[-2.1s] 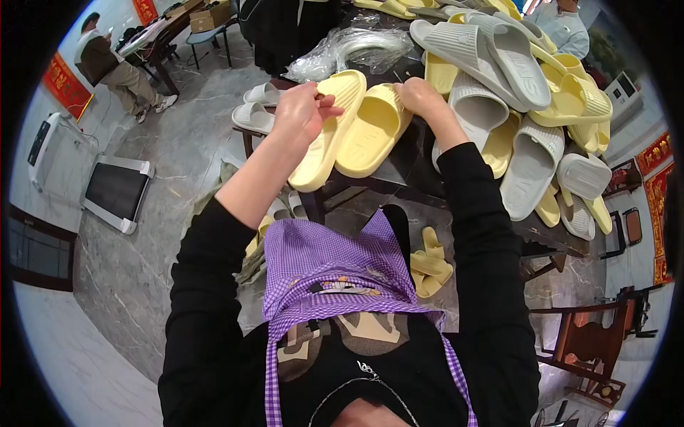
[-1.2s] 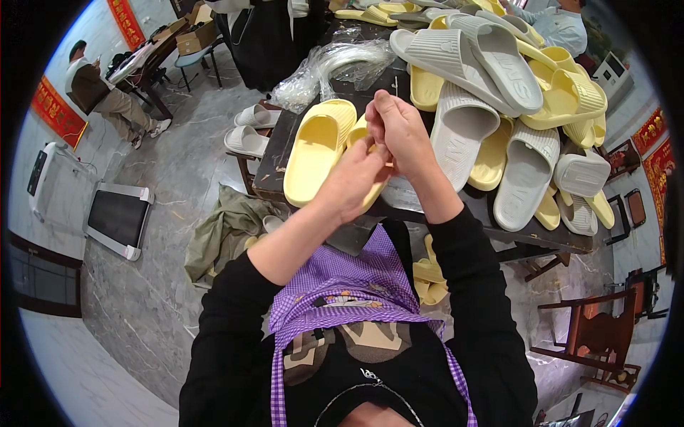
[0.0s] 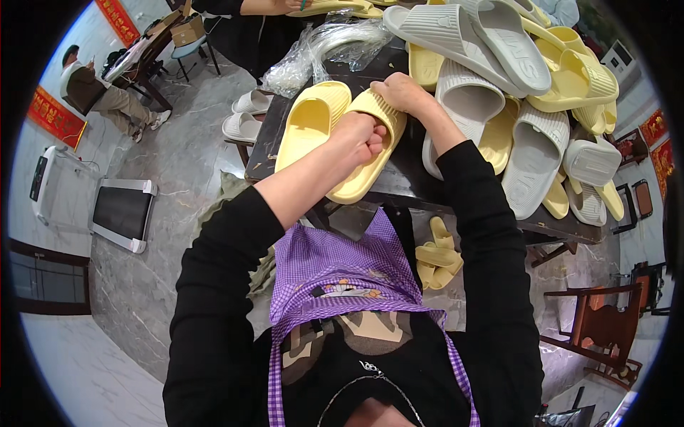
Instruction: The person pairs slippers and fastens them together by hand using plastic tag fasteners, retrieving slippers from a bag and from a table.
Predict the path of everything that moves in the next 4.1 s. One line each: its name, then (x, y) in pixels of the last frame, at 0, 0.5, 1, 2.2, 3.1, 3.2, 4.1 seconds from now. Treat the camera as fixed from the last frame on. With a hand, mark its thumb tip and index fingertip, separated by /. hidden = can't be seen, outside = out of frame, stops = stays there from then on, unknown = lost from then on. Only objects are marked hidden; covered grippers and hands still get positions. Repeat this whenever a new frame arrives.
yellow slipper: (311, 126) (311, 126) (311, 126) (314, 138) (325, 128) (326, 131) (326, 125)
yellow slipper: (369, 144) (370, 143) (365, 143) (361, 153) (356, 160) stops
left hand: (377, 122)/(379, 121) (384, 118)/(385, 117) (324, 123)/(335, 115) (317, 123)/(320, 131) (341, 99)/(346, 101) (346, 100)/(351, 102) (330, 109)/(339, 107)
right hand: (374, 87)/(385, 93) (367, 86)/(373, 90) (369, 80)/(370, 80) (357, 92)/(359, 90) (346, 83)/(346, 87) stops

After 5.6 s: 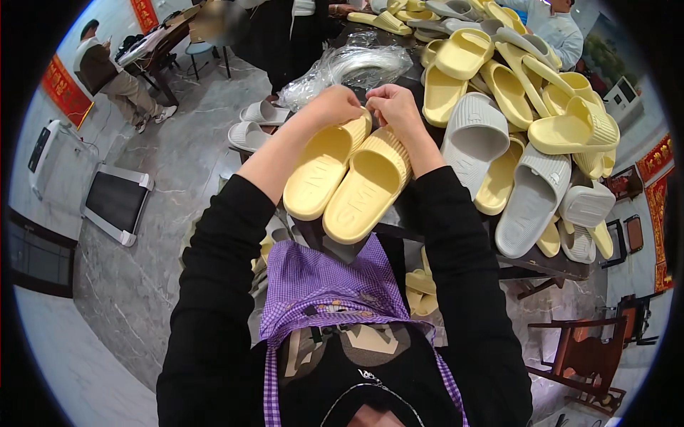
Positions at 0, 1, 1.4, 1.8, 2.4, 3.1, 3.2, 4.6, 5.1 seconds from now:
yellow slipper: (324, 165) (323, 180) (325, 185) stops
thin clear plastic tag fastener: (364, 105) (362, 114) (368, 119) (367, 116) (367, 115) (372, 115) (371, 114) (369, 120) (371, 122)
right hand: (369, 100)/(367, 98) (371, 109)/(368, 108) (375, 117)/(375, 114) (376, 120)/(378, 116) (373, 120)/(379, 119) (379, 117)/(380, 119) (379, 118)/(381, 118) (376, 119)/(379, 119) (381, 122)/(383, 125)

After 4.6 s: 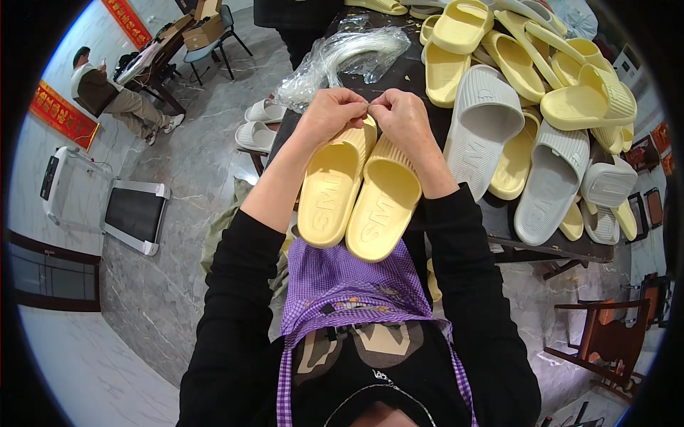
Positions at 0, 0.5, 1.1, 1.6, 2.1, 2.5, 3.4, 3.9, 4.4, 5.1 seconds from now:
yellow slipper: (333, 181) (334, 183) (335, 186) (332, 176) (328, 167) (462, 2) hidden hidden hidden hidden
yellow slipper: (384, 199) (384, 199) (384, 199) (384, 199) (400, 185) (555, 22) hidden hidden hidden hidden
green woven sack: (222, 226) (222, 226) (222, 226) (222, 226) (222, 226) (222, 226) (222, 226) (222, 226) (222, 226) (222, 242)
left hand: (365, 106)/(366, 108) (366, 111)/(365, 112) (368, 117)/(368, 118) (302, 153)/(298, 140) (301, 218)/(299, 190) outside/(439, 9) unknown
right hand: (375, 105)/(380, 105) (381, 108)/(383, 110) (377, 111)/(379, 108) (423, 198)/(421, 196) (394, 236)/(385, 226) (561, 33)/(544, 42) (404, 212)/(389, 196) (382, 258)/(373, 245) (297, 255)/(291, 256) (265, 242)/(265, 240)

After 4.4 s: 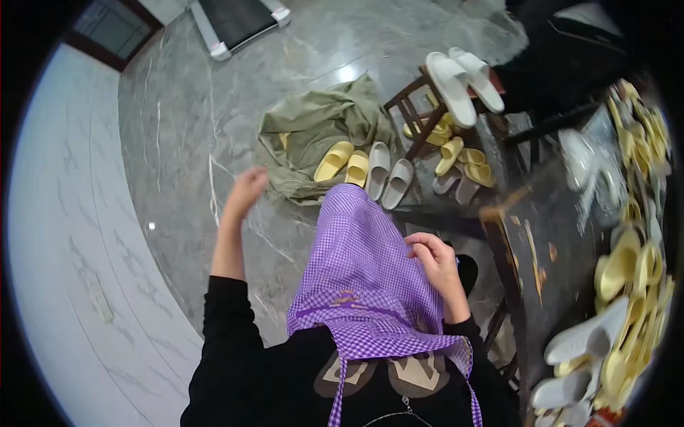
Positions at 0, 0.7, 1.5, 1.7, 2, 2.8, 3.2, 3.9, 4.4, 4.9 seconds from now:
yellow slipper: hidden hidden (279, 151) (307, 167) (315, 171) (288, 112) (353, 111) (528, 255) (539, 262) (511, 149)
yellow slipper: hidden hidden (294, 128) (305, 142) (312, 144) (345, 118) (433, 163) (496, 331) (502, 339) (524, 314)
green woven sack: (321, 137) (322, 132) (303, 102) (318, 138) stops
left hand: (267, 178)/(267, 170) (305, 147)/(301, 146) (284, 149)/(274, 144) (305, 159)/(299, 159) (314, 161)/(309, 159) (281, 117)/(291, 113) (346, 134)/(368, 119) (507, 206)/(531, 212) (545, 241)/(550, 216) (483, 114)/(503, 108)
right hand: (418, 247)/(410, 240) (347, 154)/(348, 151) (313, 104)/(312, 98) (323, 137)/(322, 138) (322, 153)/(326, 151) (363, 134)/(377, 120) (467, 221)/(492, 192) (525, 344)/(531, 350) (521, 340)/(529, 350) (550, 364)/(556, 366)

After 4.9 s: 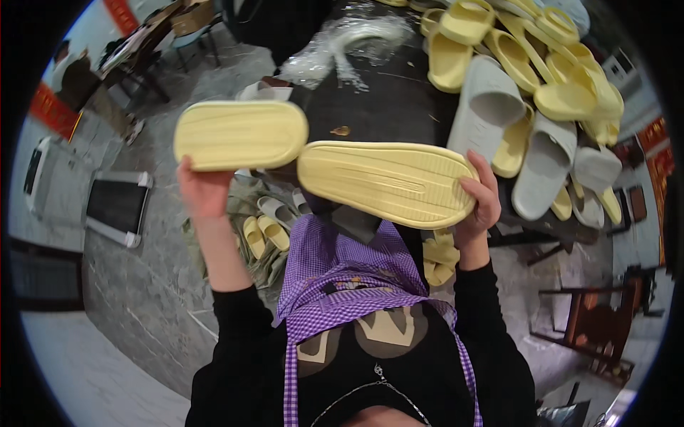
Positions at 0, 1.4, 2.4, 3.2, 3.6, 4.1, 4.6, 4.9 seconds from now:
yellow slipper: (240, 136) (365, 111) (400, 139) stops
yellow slipper: (387, 185) (454, 196) (428, 152) (344, 151) stops
clear plastic bag of tag fasteners: (347, 45) (347, 45) (347, 45) (347, 45) (357, 57) (368, 49) stops
left hand: (192, 154)/(209, 132) (407, 75)/(381, 63) (360, 124)/(363, 99) (311, 60)/(298, 41) (350, 55)/(336, 36) (344, 60)/(339, 47) (350, 55)/(339, 39) (360, 33)/(346, 12)
right hand: (457, 181)/(463, 175) (516, 190)/(526, 179) (502, 117)/(494, 97) (373, 10)/(370, 8) (368, 9)/(365, 8) outside outside outside/(424, 1)

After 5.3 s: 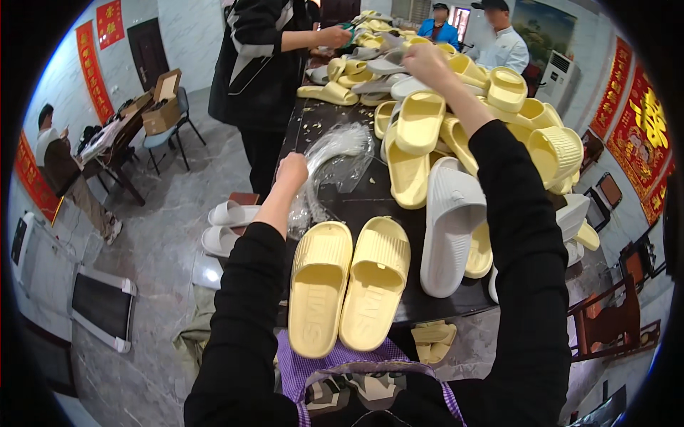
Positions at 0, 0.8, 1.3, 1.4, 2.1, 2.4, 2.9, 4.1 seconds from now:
thin clear plastic tag fastener: hidden hidden (371, 281) (377, 314) (373, 328) (376, 328) (370, 290) hidden
left hand: (302, 161)/(300, 165) (305, 141)/(292, 137) (351, 255)/(362, 245) (316, 258)/(330, 252) (364, 328)/(366, 327) (374, 336)/(373, 336) (369, 307)/(368, 314) (376, 267)/(376, 270)
right hand: (404, 59)/(404, 58) (496, 46)/(490, 49) (385, 297)/(386, 292) (389, 310)/(389, 307) (389, 328)/(385, 328) (390, 321)/(384, 319) (393, 228)/(385, 221) (364, 235)/(366, 239)

